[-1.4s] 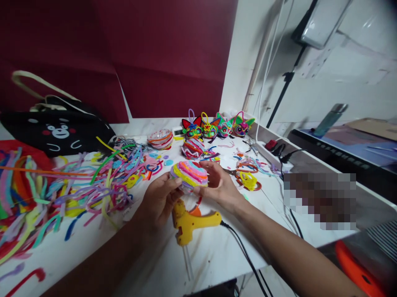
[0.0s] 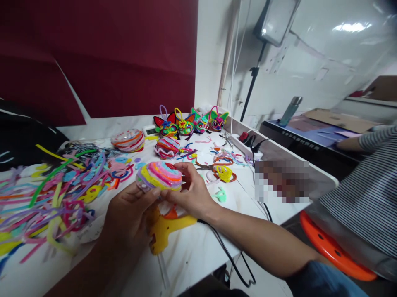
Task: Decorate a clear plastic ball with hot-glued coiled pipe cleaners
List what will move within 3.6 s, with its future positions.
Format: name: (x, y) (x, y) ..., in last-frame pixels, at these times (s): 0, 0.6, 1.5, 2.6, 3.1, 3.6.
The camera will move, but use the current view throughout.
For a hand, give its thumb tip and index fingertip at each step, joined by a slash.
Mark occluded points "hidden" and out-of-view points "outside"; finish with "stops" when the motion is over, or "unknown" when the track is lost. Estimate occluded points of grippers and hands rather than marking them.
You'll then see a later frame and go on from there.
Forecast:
plastic ball with pink, yellow and purple pipe cleaner stripes: (159, 178) (159, 180) (158, 182) (146, 176) (126, 174) (114, 179)
left hand: (168, 189)/(162, 183) (169, 191)/(161, 182) (166, 197)/(162, 185) (151, 188)/(149, 175) (138, 181)/(132, 171) (131, 181)/(128, 170)
right hand: (158, 198)/(173, 169) (158, 198)/(173, 170) (164, 200)/(172, 172) (167, 184)/(172, 168) (104, 152)/(96, 154) unknown

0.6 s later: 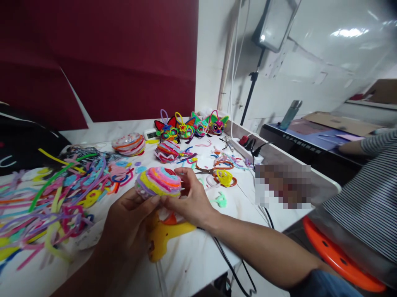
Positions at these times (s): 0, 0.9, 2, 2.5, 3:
plastic ball with pink, yellow and purple pipe cleaner stripes: (159, 185) (157, 187) (146, 181) (126, 179) (114, 184)
left hand: (168, 197)/(161, 187) (165, 203)/(161, 190) (150, 194)/(149, 180) (137, 186)/(132, 175) (131, 186)/(128, 175)
right hand: (157, 203)/(173, 174) (164, 205)/(172, 177) (166, 189)/(171, 173) (104, 157)/(97, 159) unknown

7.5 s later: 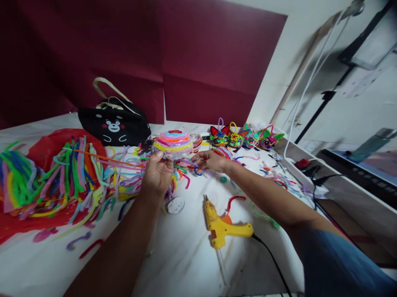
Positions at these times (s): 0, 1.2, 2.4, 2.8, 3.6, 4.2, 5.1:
plastic ball with pink, yellow and purple pipe cleaner stripes: (174, 145) (177, 146) (173, 144) (169, 142) (166, 141) (184, 150) (198, 159)
short lilac pipe cleaner piece: hidden hidden hidden hidden (213, 163) (224, 174) (239, 184)
left hand: (164, 149)/(157, 150) (166, 151)/(159, 146) (162, 152)/(156, 147) (157, 151)/(151, 140) (155, 149)/(148, 147) (177, 155)/(170, 147) (202, 166)/(193, 161)
right hand: (200, 170)/(192, 162) (207, 168)/(204, 169) (196, 163)/(198, 159) (201, 158)/(198, 156) (211, 169)/(212, 167) (220, 180)/(225, 179) (245, 193)/(241, 188)

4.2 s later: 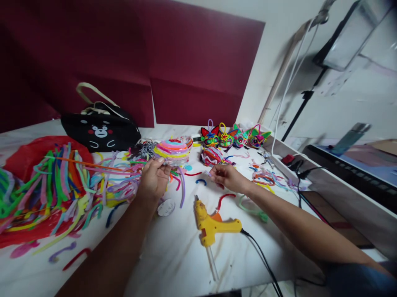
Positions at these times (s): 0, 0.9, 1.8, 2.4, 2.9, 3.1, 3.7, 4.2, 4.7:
yellow hot glue gun: (210, 226) (210, 226) (210, 226) (210, 226) (210, 226) (210, 224) (210, 224) (219, 209) (220, 211)
plastic ball with pink, yellow and purple pipe cleaner stripes: (171, 153) (186, 160) (190, 161) (192, 162) (195, 163) (195, 164) (188, 165) (196, 166) (201, 169)
short lilac pipe cleaner piece: (212, 173) (228, 183) hidden hidden hidden hidden hidden hidden hidden
left hand: (164, 158)/(157, 150) (190, 167)/(181, 162) unknown
right hand: (209, 180)/(213, 178) (233, 191)/(230, 186) unknown

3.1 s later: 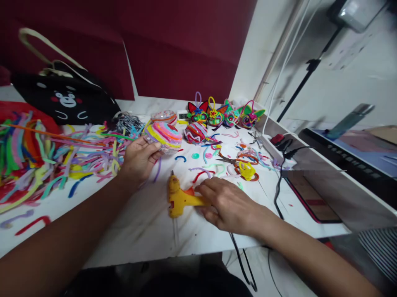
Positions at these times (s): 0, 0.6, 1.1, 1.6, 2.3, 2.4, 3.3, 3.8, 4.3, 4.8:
yellow hot glue gun: (179, 199) (181, 199) (190, 185) (190, 187) (190, 190) stops
plastic ball with pink, yellow and purple pipe cleaner stripes: (163, 136) (153, 137) (163, 139) (168, 142) (171, 145) (170, 145) (171, 145) stops
left hand: (163, 143)/(157, 136) (154, 140)/(148, 138) (163, 144)/(160, 138) (168, 148)/(168, 139) (167, 148)/(169, 143) (167, 148)/(168, 145) (167, 149)/(168, 146) (166, 148)/(165, 147) (165, 146)/(158, 148) (167, 148)/(165, 146)
right hand: (203, 206)/(195, 197) (194, 207)/(184, 191) (194, 197)/(187, 182) (191, 197)/(186, 183) (189, 196)/(189, 187) (189, 197)/(189, 188) (187, 199)/(190, 189) stops

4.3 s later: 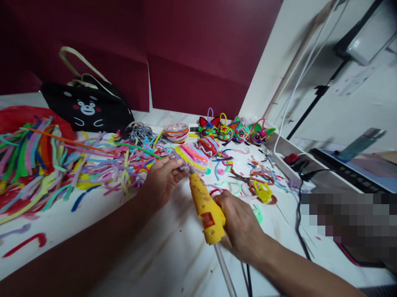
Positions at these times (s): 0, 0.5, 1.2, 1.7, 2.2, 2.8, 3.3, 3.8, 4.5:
yellow hot glue gun: (207, 210) (206, 211) (207, 210) (207, 210) (208, 208) (207, 210) (207, 211) (205, 211) (190, 228)
plastic ball with pink, yellow and purple pipe cleaner stripes: (191, 158) (193, 161) (191, 158) (191, 159) (188, 156) (191, 159) (192, 161) (178, 151) (178, 151)
left hand: (184, 160)/(178, 162) (186, 162)/(183, 160) (181, 158)/(177, 157) (182, 159)/(178, 158) (176, 157)/(175, 155) (181, 160)/(179, 159) (183, 160)/(180, 159) (168, 151)/(166, 149) (170, 151)/(166, 150)
right hand: (208, 221)/(211, 211) (206, 224)/(210, 210) (207, 222)/(212, 210) (208, 222)/(211, 210) (208, 224)/(213, 210) (208, 222)/(212, 211) (209, 219)/(212, 212) (207, 222)/(210, 211) (206, 213)/(205, 199)

